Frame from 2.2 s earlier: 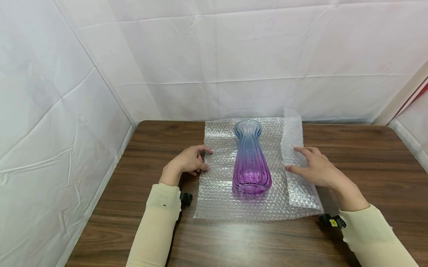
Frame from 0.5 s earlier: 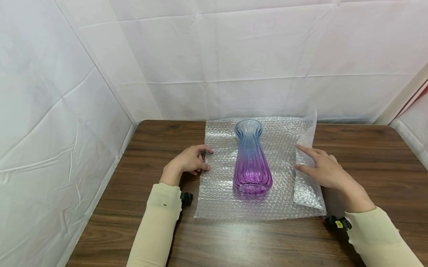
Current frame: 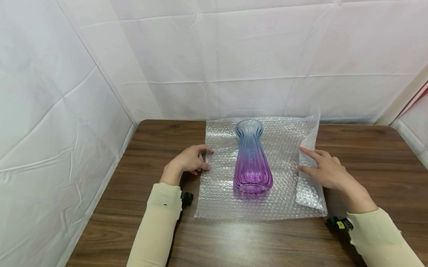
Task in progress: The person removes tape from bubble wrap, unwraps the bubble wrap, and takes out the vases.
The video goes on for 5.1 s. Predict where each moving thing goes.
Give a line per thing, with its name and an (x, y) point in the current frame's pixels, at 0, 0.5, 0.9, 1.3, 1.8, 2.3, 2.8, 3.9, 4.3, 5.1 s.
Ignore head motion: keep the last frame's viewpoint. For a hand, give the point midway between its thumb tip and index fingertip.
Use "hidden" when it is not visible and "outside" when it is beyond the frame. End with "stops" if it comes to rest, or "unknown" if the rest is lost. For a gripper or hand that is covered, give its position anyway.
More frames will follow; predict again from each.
right hand: (297, 155) (300, 156) (303, 156) (305, 157) (309, 157) (313, 158) (317, 159) (326, 162) (329, 163) (334, 164)

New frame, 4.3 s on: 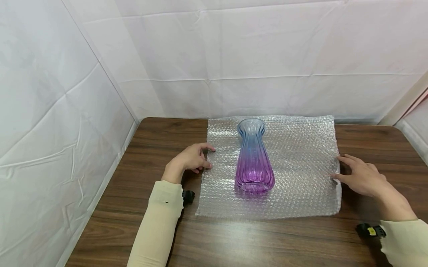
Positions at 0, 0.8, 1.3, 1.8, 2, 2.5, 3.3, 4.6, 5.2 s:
left hand: (216, 157) (216, 157) (216, 157) (216, 158) (216, 157) (216, 158) (217, 157) (208, 146) (213, 146)
right hand: (332, 163) (336, 164) (337, 168) (337, 169) (337, 170) (337, 170) (337, 170) (346, 161) (337, 156)

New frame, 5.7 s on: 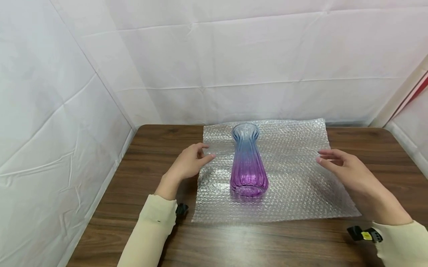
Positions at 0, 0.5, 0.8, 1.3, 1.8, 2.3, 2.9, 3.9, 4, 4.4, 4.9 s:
left hand: (215, 150) (219, 150) (224, 151) (230, 152) (235, 152) (238, 151) (240, 150) stops
right hand: (315, 155) (301, 152) (291, 152) (278, 151) (269, 151) (262, 151) (257, 151) stops

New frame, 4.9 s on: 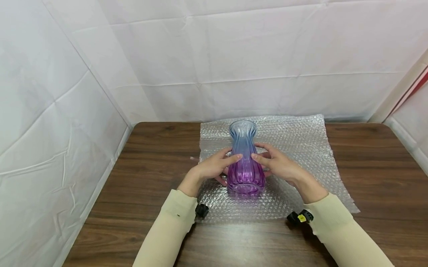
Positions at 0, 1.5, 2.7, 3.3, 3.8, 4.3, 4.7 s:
blue and purple glass vase: (245, 159) (245, 159) (245, 159) (245, 158) (243, 156) (241, 152) (240, 150)

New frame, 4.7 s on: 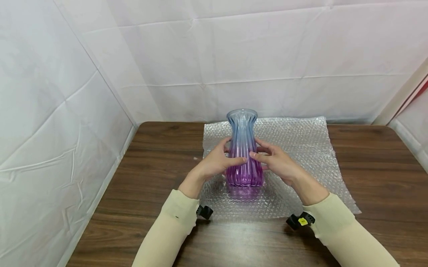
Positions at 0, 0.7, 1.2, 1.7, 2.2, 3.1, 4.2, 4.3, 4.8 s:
blue and purple glass vase: (243, 151) (240, 148) (237, 148) (234, 147) (230, 145) (224, 141) (219, 139) (218, 139) (214, 137)
left hand: (240, 147) (238, 144) (237, 146) (235, 144) (229, 143) (223, 142) (217, 139) (217, 139) (213, 138)
right hand: (252, 145) (248, 142) (245, 142) (244, 140) (241, 139) (233, 138) (227, 136) (226, 135) (223, 134)

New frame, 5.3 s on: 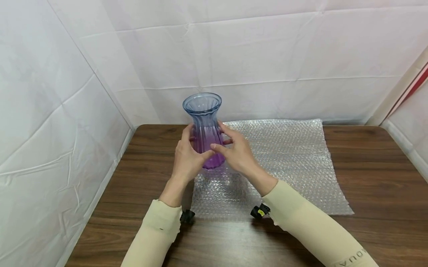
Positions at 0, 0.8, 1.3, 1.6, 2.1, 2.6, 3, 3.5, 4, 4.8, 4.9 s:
blue and purple glass vase: (208, 136) (202, 135) (199, 135) (197, 134) (194, 133) (192, 133) (190, 133) (188, 133) (185, 132) stops
left hand: (206, 137) (200, 136) (198, 136) (197, 135) (194, 134) (191, 133) (189, 133) (188, 132) (186, 133) (182, 132) (182, 132)
right hand: (217, 132) (211, 132) (209, 132) (207, 132) (204, 131) (202, 130) (200, 130) (199, 129) (197, 129) (194, 129) (193, 129)

